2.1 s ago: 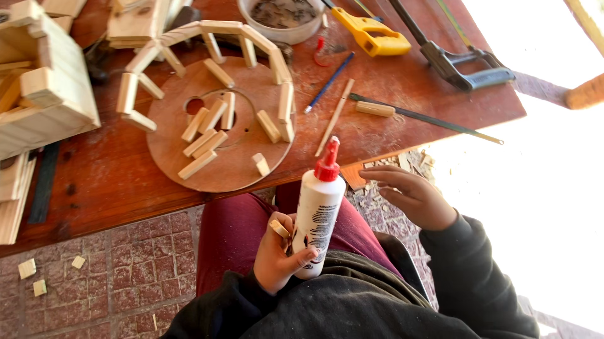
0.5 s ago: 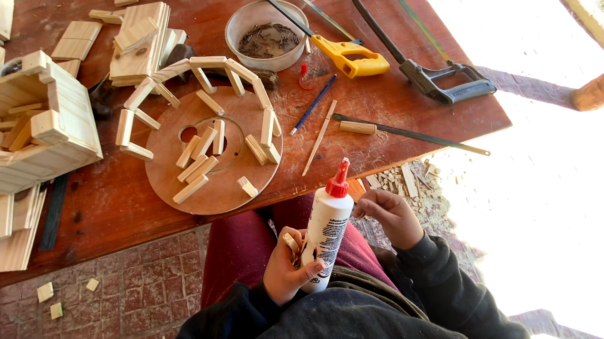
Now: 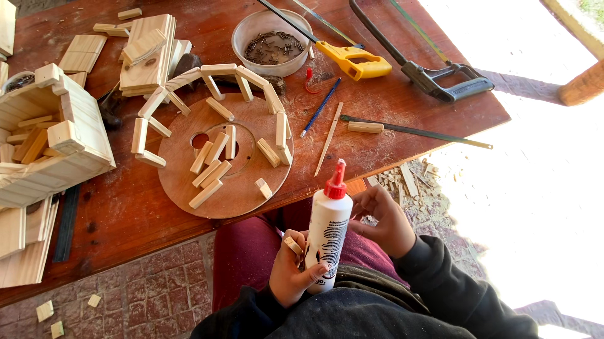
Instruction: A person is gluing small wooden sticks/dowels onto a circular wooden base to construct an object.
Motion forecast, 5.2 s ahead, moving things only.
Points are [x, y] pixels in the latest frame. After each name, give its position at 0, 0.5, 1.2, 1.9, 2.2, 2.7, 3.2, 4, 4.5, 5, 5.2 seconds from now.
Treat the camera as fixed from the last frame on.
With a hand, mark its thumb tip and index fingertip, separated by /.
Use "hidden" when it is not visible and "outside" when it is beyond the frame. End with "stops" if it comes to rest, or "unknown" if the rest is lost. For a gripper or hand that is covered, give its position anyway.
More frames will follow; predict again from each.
white glue bottle with red nozzle: [327, 234] [319, 249] [392, 182] [352, 192] [363, 190] [385, 178] [403, 176] [409, 171] [404, 171] stops
small wooden stick: [293, 246] [286, 259] [266, 252] [275, 251] [277, 251] [265, 251] [262, 170] [271, 161] stops
left hand: [326, 267]/[304, 249] [303, 270]/[291, 272] [265, 251]/[273, 250] [270, 249]/[276, 251] [276, 250]/[276, 248] [266, 255]/[261, 248] [267, 176]/[257, 170] [271, 165]/[264, 167] stops
right hand: [346, 226]/[363, 213] [309, 246]/[311, 233] [375, 214]/[364, 171] [349, 232]/[325, 179] [356, 228]/[337, 180] [386, 209]/[359, 161] [404, 203]/[377, 161] [403, 194]/[384, 160] [396, 195]/[380, 161] [395, 194]/[379, 162] [392, 194]/[375, 164]

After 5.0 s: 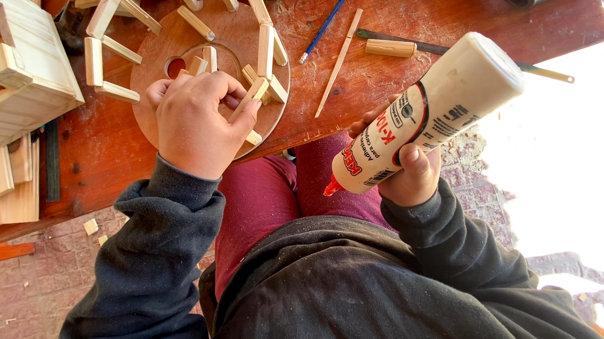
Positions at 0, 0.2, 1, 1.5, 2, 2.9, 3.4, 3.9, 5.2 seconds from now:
white glue bottle with red nozzle: [425, 117] [423, 114] [420, 115] [448, 100] [398, 126] [357, 133] [342, 141] [346, 141] [365, 138]
small wooden stick: [250, 97] [250, 98] [250, 99] [289, 208] [287, 219] [300, 211] [299, 212] stops
left hand: [253, 96]/[238, 110] [252, 97]/[240, 108] [259, 98]/[241, 110] [295, 209]/[288, 204] [295, 218]/[285, 219] [310, 218]/[304, 208] [311, 218]/[304, 208] [308, 217]/[301, 207] [303, 214]/[298, 208]
right hand: [409, 151]/[395, 101] [405, 150]/[390, 103] [402, 145]/[389, 100] [474, 137]/[414, 82] [385, 164]/[358, 131] [329, 163]/[340, 103] [319, 174]/[317, 130] [315, 169]/[332, 119] [345, 179]/[332, 121]

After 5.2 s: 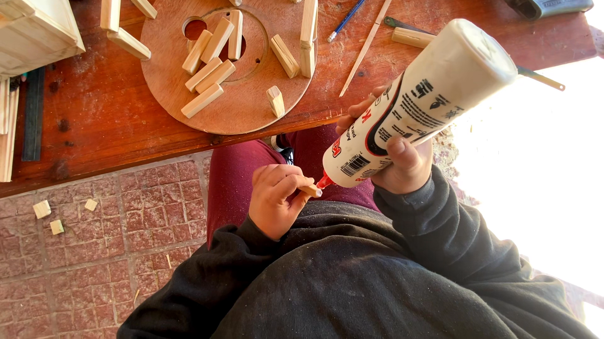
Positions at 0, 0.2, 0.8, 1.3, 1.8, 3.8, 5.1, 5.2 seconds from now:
white glue bottle with red nozzle: [413, 107] [414, 108] [411, 109] [449, 127] [449, 136] [409, 66] outside [420, 0]
small wooden stick: [310, 189] [308, 190] [308, 190] [289, 180] [296, 180] [282, 176] [248, 81] [247, 79]
left hand: [318, 191]/[314, 185] [314, 189]/[311, 184] [315, 190]/[312, 185] [283, 170]/[287, 177] [285, 174]/[301, 173] [284, 177]/[286, 173] [251, 81]/[244, 73] [251, 81]/[242, 71]
right hand: [393, 144]/[375, 92] [396, 146]/[374, 93] [397, 145]/[372, 93] [438, 174]/[413, 101] [439, 180]/[419, 112] [422, 67]/[407, 23] outside outside

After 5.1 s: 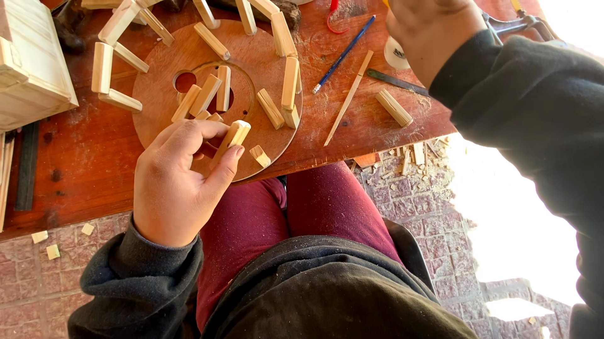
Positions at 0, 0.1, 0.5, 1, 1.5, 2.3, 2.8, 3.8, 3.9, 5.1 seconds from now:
white glue bottle with red nozzle: [397, 52] [398, 58] [390, 52] [399, 50] [412, 48] stops
small wooden stick: [230, 143] [230, 140] [253, 130] [259, 129] [269, 125] [271, 124] [272, 125] [281, 126] [279, 125] [272, 122]
left hand: [233, 143]/[226, 136] [234, 141]/[225, 134] [259, 134]/[251, 120] [263, 131]/[257, 120] [268, 128]/[265, 119] [271, 129]/[267, 121] [272, 127]/[267, 125] [286, 125]/[266, 127] [284, 125]/[265, 128] [269, 121]/[264, 122]
right hand: [407, 24]/[383, 4] [404, 31]/[380, 11] [401, 38]/[377, 20] [392, 51]/[365, 32] [373, 95]/[362, 93] [371, 143]/[358, 131] [369, 143]/[353, 132] [346, 137]/[332, 131] [347, 138]/[333, 132] [345, 138]/[337, 131]

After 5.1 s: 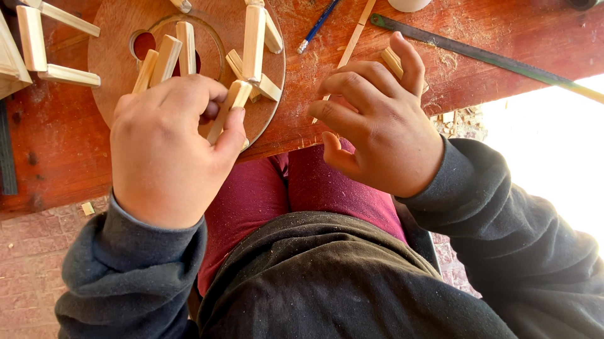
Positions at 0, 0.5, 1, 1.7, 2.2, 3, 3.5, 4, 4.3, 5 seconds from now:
small wooden stick: [230, 108] [235, 100] stops
left hand: [227, 107]/[217, 109] [232, 110]/[225, 111] [238, 108]/[224, 107] [239, 102]/[224, 112] [236, 106]/[226, 107] [239, 106]/[230, 106] [235, 104]/[224, 108] [237, 105]/[224, 108] stops
right hand: [327, 124]/[315, 116] [327, 127]/[313, 119] [323, 130]/[308, 121] [315, 133]/[305, 125] [314, 134]/[303, 127] [311, 110]/[275, 79] [299, 120]/[271, 65] [296, 127]/[275, 82] [300, 124]/[255, 63] [296, 108]/[251, 66]

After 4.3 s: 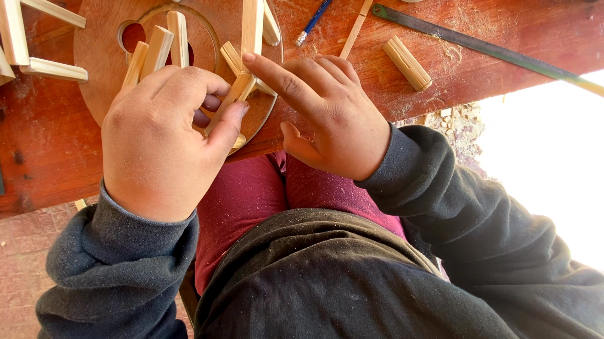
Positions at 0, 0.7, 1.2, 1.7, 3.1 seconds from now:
left hand: [236, 103]/[221, 103] [237, 102]/[221, 102] [236, 106]/[219, 105] [188, 117]/[203, 98] [163, 183]/[162, 163]
right hand: [299, 122]/[253, 59] [295, 106]/[248, 62] [294, 107]/[249, 62] [296, 115]/[254, 56] [281, 148]/[265, 122]

